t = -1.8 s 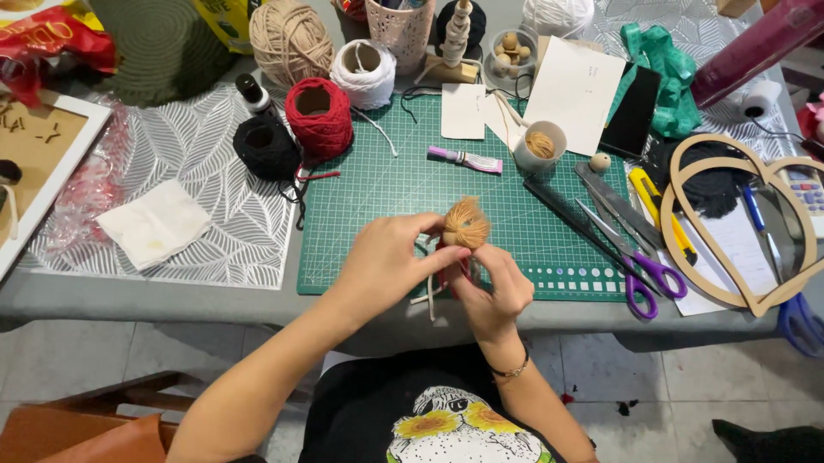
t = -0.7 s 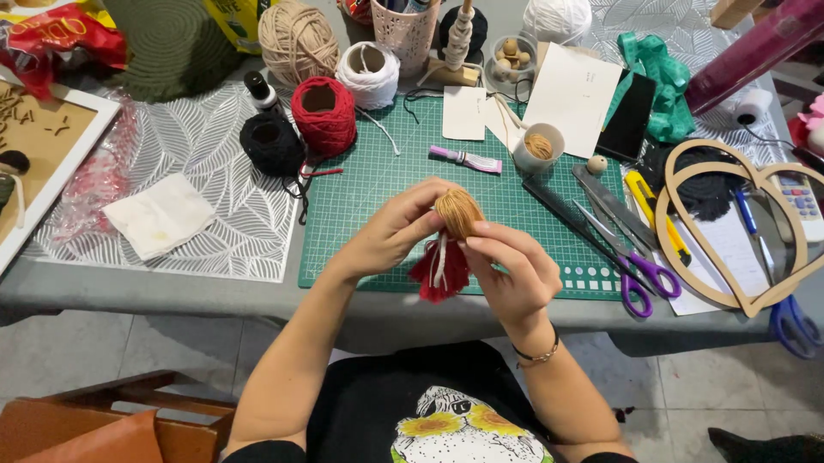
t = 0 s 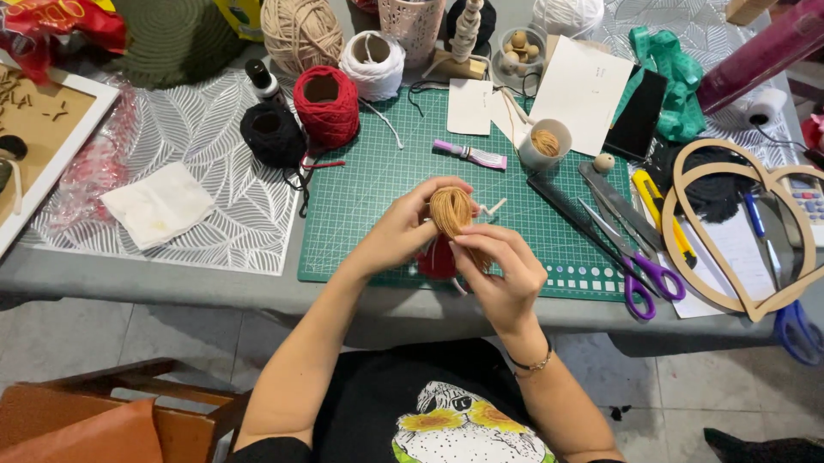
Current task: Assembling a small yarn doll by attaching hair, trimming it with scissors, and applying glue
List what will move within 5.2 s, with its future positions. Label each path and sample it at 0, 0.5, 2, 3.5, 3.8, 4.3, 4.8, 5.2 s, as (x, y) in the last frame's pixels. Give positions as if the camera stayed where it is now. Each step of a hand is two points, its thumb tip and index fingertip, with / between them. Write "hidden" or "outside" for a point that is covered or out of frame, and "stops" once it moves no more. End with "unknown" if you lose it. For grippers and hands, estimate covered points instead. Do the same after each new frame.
yarn doll with red dress and golden hair: (447, 231) (454, 225) (472, 207) (503, 201) stops
left hand: (453, 223)/(473, 187) (451, 204)/(496, 181) (463, 175)/(518, 164) (521, 172)/(548, 181) (531, 178)/(559, 191) (534, 179)/(555, 189) (527, 179)/(544, 193) (529, 172)/(547, 186)
right hand: (451, 237)/(459, 237) (457, 248)/(455, 244) (538, 230)/(449, 231) (524, 267)/(525, 233) (488, 247)/(481, 229) (493, 237)/(486, 216) (646, 280)/(646, 262) (652, 285)/(657, 261)

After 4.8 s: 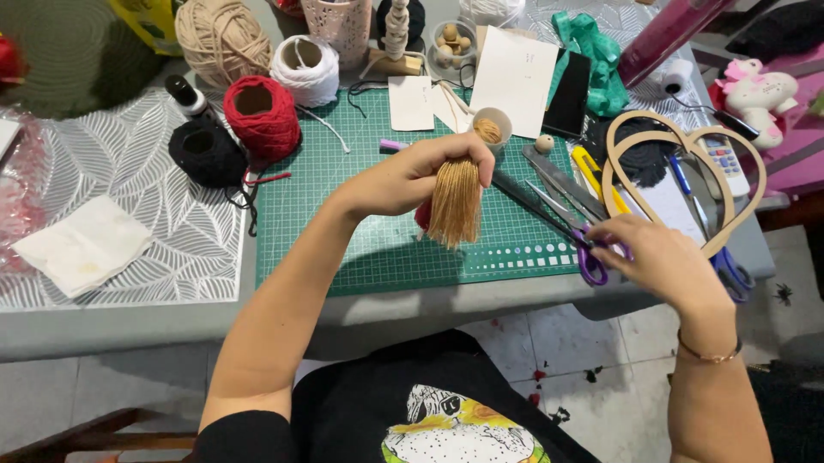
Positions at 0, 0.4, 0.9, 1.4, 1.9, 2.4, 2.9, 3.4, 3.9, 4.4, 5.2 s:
yarn doll with red dress and golden hair: (449, 203) (452, 199) (450, 196) (449, 190) (453, 194) (463, 200) (477, 192) stops
purple-handled scissors: (582, 235) (582, 235) (587, 232) (589, 239) (633, 257) (585, 236) (553, 235) (546, 240) stops
black tail comb: (532, 203) (532, 203) (541, 195) (519, 253) stops
left hand: (466, 174)/(483, 186) (467, 167)/(486, 178) (460, 168)/(484, 177) (470, 163)/(484, 164) (470, 162)/(491, 172) (476, 173)/(505, 185) (492, 159)/(524, 174) (487, 159)/(519, 173) (484, 164)/(520, 172) (494, 156)/(520, 172) (488, 158)/(526, 169)
right hand: (593, 253)/(591, 236) (599, 257)/(601, 233) (593, 261)/(610, 253) (600, 275)/(609, 229) (623, 307)/(623, 241) (599, 299)/(583, 235) (577, 299)/(547, 238) (561, 303)/(551, 250) (561, 296)/(591, 241) (562, 293)/(599, 239) (561, 308)/(554, 251)

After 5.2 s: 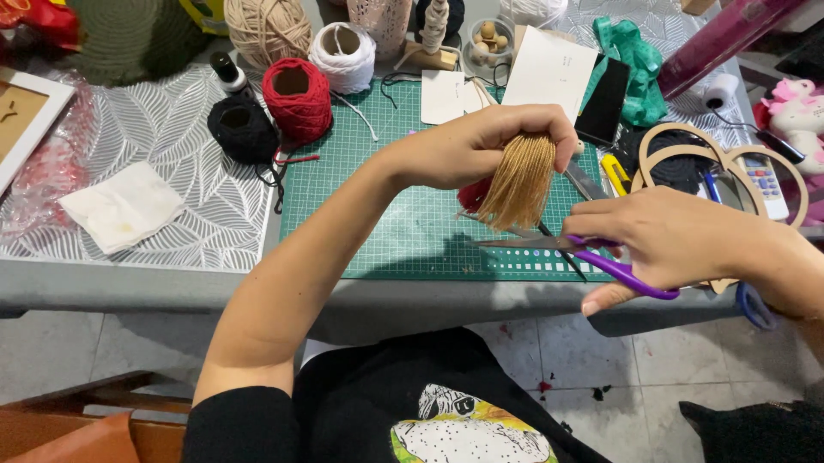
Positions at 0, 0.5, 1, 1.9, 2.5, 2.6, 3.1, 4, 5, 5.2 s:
purple-handled scissors: (570, 244) (555, 235) (553, 234) (559, 255) (572, 232) (570, 228) (572, 224) (571, 224) (566, 226) (564, 223)
left hand: (523, 156)/(561, 170) (528, 157)/(559, 169) (520, 157)/(559, 169) (519, 154)/(555, 166) (527, 157)/(551, 160) (529, 156)/(553, 159) (531, 156)/(556, 160) (527, 159)/(549, 156) (532, 154)/(553, 157) (534, 157)/(557, 157)
right hand: (581, 316)/(579, 259) (562, 309)/(578, 251) (558, 297)/(579, 247) (570, 321)/(578, 262) (579, 296)/(589, 236) (576, 293)/(583, 230) (577, 292)/(582, 224) (574, 279)/(608, 234) (568, 295)/(591, 234) (565, 290)/(586, 230)

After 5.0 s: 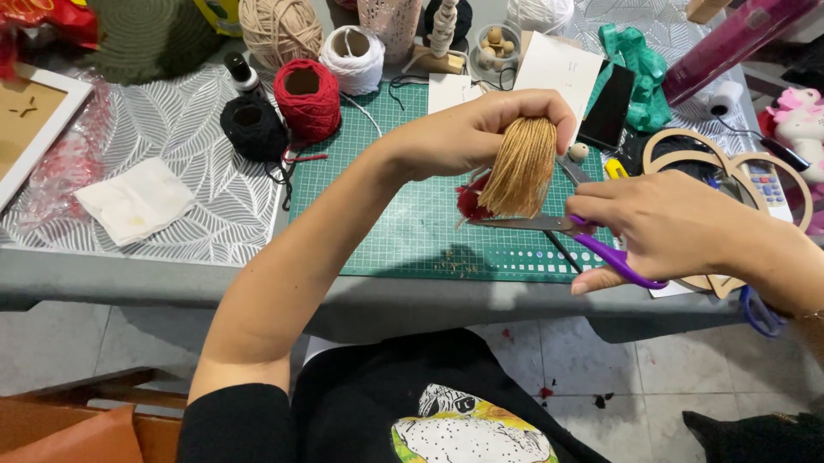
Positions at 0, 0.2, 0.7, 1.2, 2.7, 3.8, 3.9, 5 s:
right hand: (573, 294)/(596, 234) (569, 290)/(591, 231) (559, 281)/(591, 229) (564, 270)/(603, 232) (586, 296)/(601, 232) (586, 307)/(605, 247) (586, 309)/(607, 242) (581, 275)/(621, 232)

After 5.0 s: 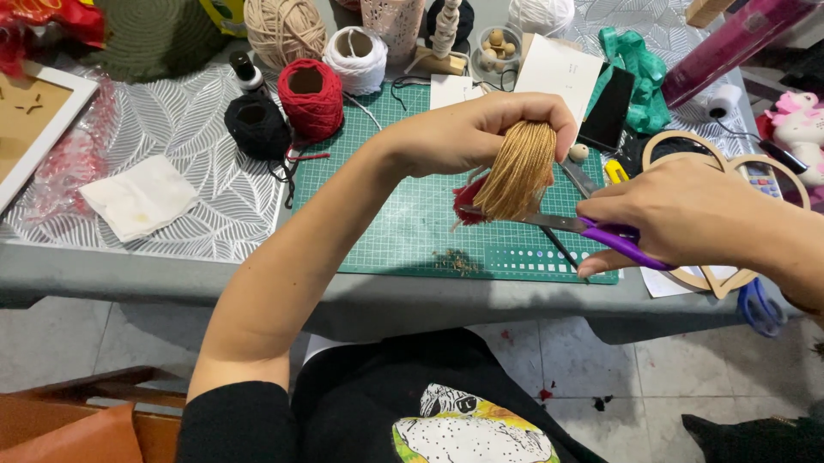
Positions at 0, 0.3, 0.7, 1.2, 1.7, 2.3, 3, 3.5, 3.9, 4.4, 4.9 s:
yarn doll with red dress and golden hair: (509, 175) (508, 173) (511, 172) (505, 172) (463, 167) (424, 169) (419, 174) (443, 176) (463, 191) (461, 211) (474, 214)
purple-handled scissors: (577, 225) (571, 241) (584, 234) (586, 245) (560, 267) (617, 238) stops
left hand: (547, 158)/(558, 161) (541, 156)/(559, 158) (540, 161)/(561, 160) (534, 155)/(555, 159) (487, 147)/(508, 156) (451, 147)/(466, 150) (450, 157)/(464, 156) (468, 158)/(480, 166) (497, 188)/(527, 94) (459, 202)/(478, 96) (452, 228)/(460, 125)
right hand: (583, 275)/(622, 232) (582, 310)/(604, 250) (592, 307)/(612, 246) (595, 298)/(634, 250) (557, 295)/(581, 268) (501, 277)/(476, 256) (492, 282)/(473, 282) (649, 421)/(644, 424) (585, 305)/(578, 292) (496, 208)/(484, 195) (446, 232)/(489, 188)

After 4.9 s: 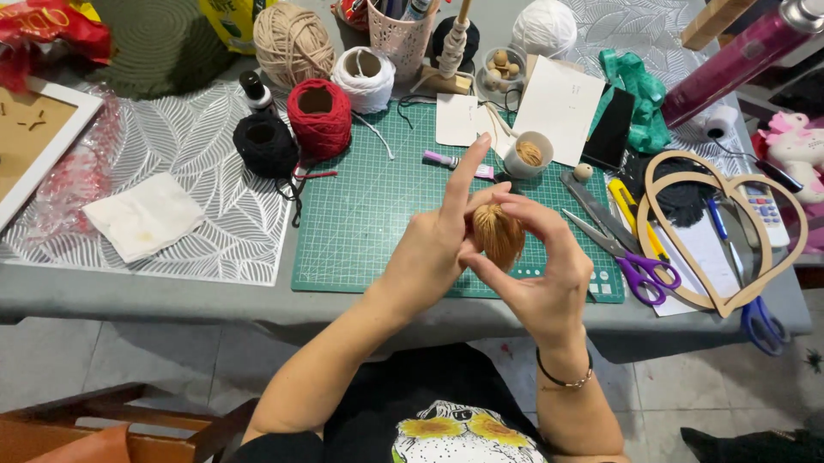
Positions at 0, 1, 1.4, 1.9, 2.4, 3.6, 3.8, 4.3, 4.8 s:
yarn doll with red dress and golden hair: (493, 235) (454, 239) (451, 238) (438, 240) (432, 248) (409, 262) stops
blue glue tube: hidden hidden hidden hidden hidden outside outside (528, 186) (504, 213)
left hand: (467, 248)/(480, 147) (462, 227)/(464, 201) (456, 222)/(461, 201) (445, 228)/(454, 213) (441, 237)/(445, 224) (404, 244)/(414, 235) (402, 241)/(414, 236) (403, 245)/(413, 234) (407, 246)/(415, 233)
right hand: (465, 253)/(509, 210) (465, 220)/(480, 210) (476, 244)/(492, 187) (449, 178)/(436, 147) (454, 229)/(460, 211) outside outside (584, 142)/(562, 130) (499, 209)/(505, 204)

